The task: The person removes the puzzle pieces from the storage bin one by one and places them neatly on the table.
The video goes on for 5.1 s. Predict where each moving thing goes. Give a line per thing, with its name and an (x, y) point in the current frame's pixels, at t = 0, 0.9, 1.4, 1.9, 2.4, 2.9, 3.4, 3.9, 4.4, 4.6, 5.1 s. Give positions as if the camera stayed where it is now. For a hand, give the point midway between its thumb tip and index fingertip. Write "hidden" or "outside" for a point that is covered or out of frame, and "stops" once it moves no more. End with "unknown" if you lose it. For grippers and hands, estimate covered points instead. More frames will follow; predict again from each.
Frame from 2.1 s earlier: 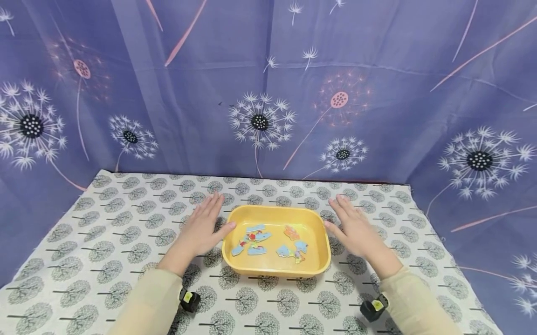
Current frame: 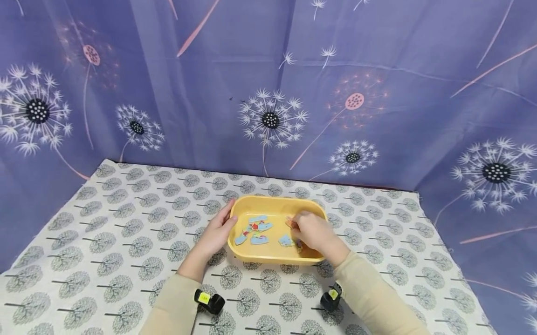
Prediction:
yellow plastic storage bin: (279, 230) (279, 231) (280, 230) (280, 230) (277, 230) (274, 228) (274, 218) (276, 216) (276, 212) (276, 213) (278, 227)
orange puzzle piece: (290, 222) (287, 226) (285, 228) (280, 227) (299, 220) (323, 216) (331, 218) (334, 222) (333, 222) (336, 222) (337, 221)
left hand: (237, 207) (237, 207) (237, 208) (237, 207) (235, 206) (231, 205) (230, 200) (233, 194) (234, 190) (234, 191) (236, 203)
right hand: (297, 231) (290, 230) (288, 235) (282, 230) (303, 222) (325, 215) (336, 218) (339, 223) (340, 220) (342, 220) (344, 218)

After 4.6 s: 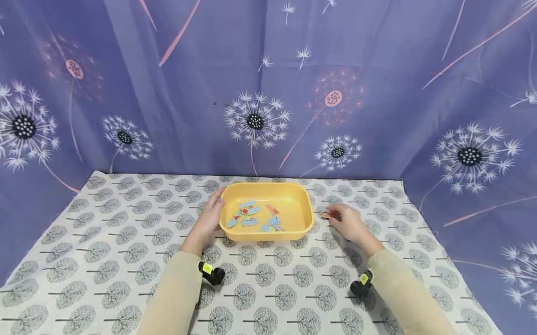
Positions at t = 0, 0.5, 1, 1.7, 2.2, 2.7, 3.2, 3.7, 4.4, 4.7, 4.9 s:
yellow plastic storage bin: (267, 211) (270, 224) (272, 229) stops
orange puzzle piece: (273, 209) (273, 209) (273, 209) (273, 209) (273, 209) (268, 216) (268, 217) (267, 220) (271, 213) (279, 209) (286, 206)
left hand: (225, 192) (226, 204) (227, 210) stops
right hand: (331, 213) (332, 211) (330, 206) (301, 210) (284, 218) (279, 230) (280, 229) (281, 226) (284, 218) (290, 216) (295, 213)

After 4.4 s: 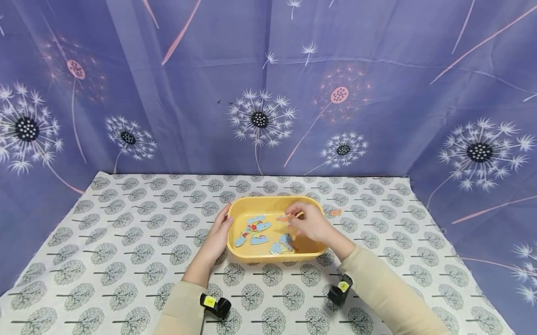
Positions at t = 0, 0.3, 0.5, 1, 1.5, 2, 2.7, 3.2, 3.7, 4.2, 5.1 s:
orange puzzle piece: (284, 218) (290, 215) (295, 212) (309, 207) (325, 207) (341, 204) (354, 207) (352, 211) stops
right hand: (290, 218) (296, 215) (301, 213) (316, 206) (334, 203) (349, 201) (363, 201) (363, 206) (361, 207) (362, 207) (358, 203)

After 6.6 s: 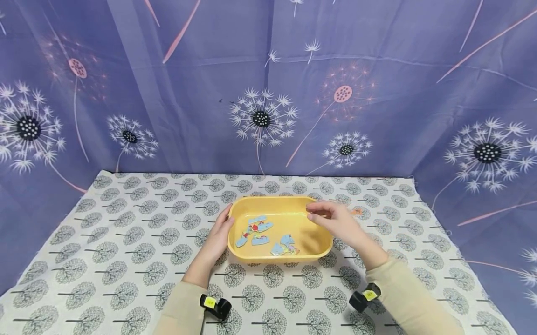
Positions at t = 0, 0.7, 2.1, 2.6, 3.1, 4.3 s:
small light blue puzzle piece: (287, 239) (287, 239) (286, 235) (285, 235) (287, 226) (324, 210)
right hand: (310, 212) (289, 239) (288, 239) (290, 233) (293, 222) (332, 209)

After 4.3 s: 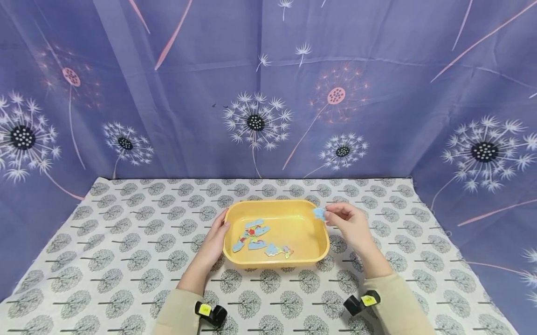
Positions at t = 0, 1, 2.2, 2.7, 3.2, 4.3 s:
small light blue puzzle piece: (320, 213) (358, 206) (373, 216) stops
right hand: (328, 212) (365, 206) (384, 213) (389, 208) (384, 203) (340, 201)

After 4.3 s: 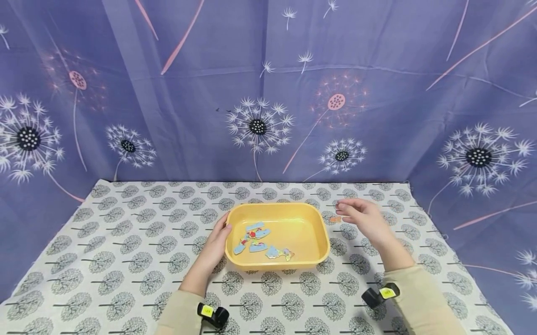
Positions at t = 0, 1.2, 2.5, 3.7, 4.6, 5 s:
long blue and yellow puzzle piece: (279, 253) (279, 253) (275, 250) (290, 227) (317, 220) (330, 219)
right hand: (341, 203) (294, 223) (286, 250) (303, 229) (330, 217) (341, 217)

